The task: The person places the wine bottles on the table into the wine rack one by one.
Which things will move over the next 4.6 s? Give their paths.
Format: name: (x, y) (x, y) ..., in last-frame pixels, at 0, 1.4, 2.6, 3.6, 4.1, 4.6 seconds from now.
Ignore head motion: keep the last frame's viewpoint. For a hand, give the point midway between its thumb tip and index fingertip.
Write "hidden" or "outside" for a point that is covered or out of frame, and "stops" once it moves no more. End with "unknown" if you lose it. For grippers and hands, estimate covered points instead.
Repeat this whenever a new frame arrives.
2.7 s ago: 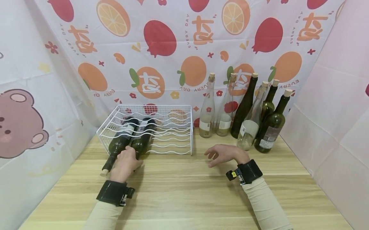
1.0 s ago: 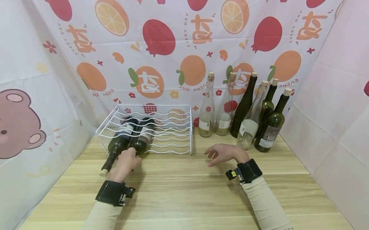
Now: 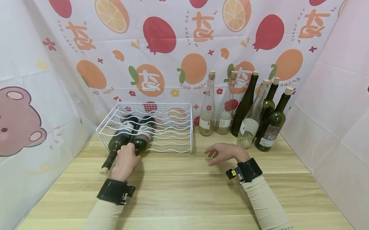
left hand: (124, 157) (125, 159) (125, 159) (126, 159) (132, 154) (150, 155)

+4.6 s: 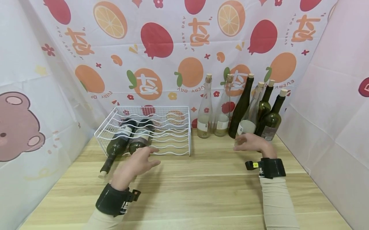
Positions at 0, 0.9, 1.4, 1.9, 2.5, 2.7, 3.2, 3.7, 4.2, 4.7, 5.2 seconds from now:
clear glass wine bottle: (248, 126) (248, 126) (247, 125) (246, 126) (229, 125) (222, 128) (211, 140) (202, 151) (195, 156) (188, 165) (184, 168)
left hand: (149, 158) (155, 165) (154, 166) (154, 166) (154, 165) (154, 164) (156, 163) (158, 162) (159, 156) (164, 164) (171, 169)
right hand: (225, 145) (239, 135) (237, 131) (235, 131) (223, 135) (220, 135) (212, 145) (206, 152) (201, 157) (193, 165) (191, 168)

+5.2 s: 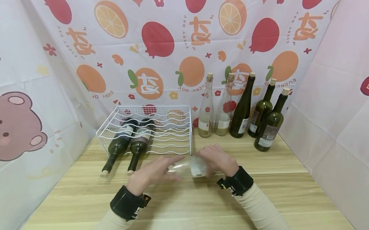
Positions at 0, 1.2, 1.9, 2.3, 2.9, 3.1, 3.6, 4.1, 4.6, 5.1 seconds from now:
clear glass wine bottle: (185, 167) (169, 163) (161, 158) (157, 154) (159, 151) (160, 149) (162, 146) (162, 145) stops
left hand: (173, 168) (153, 163) (141, 160) (138, 157) (140, 153) (142, 151) (145, 149) (147, 148) (148, 153) (146, 150)
right hand: (193, 167) (189, 160) (192, 158) (192, 162) stops

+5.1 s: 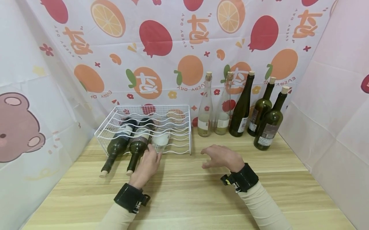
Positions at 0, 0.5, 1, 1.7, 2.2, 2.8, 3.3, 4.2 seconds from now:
left hand: (145, 150) (144, 147) (147, 148) (146, 150) (146, 154) (147, 159) (149, 162) (146, 156)

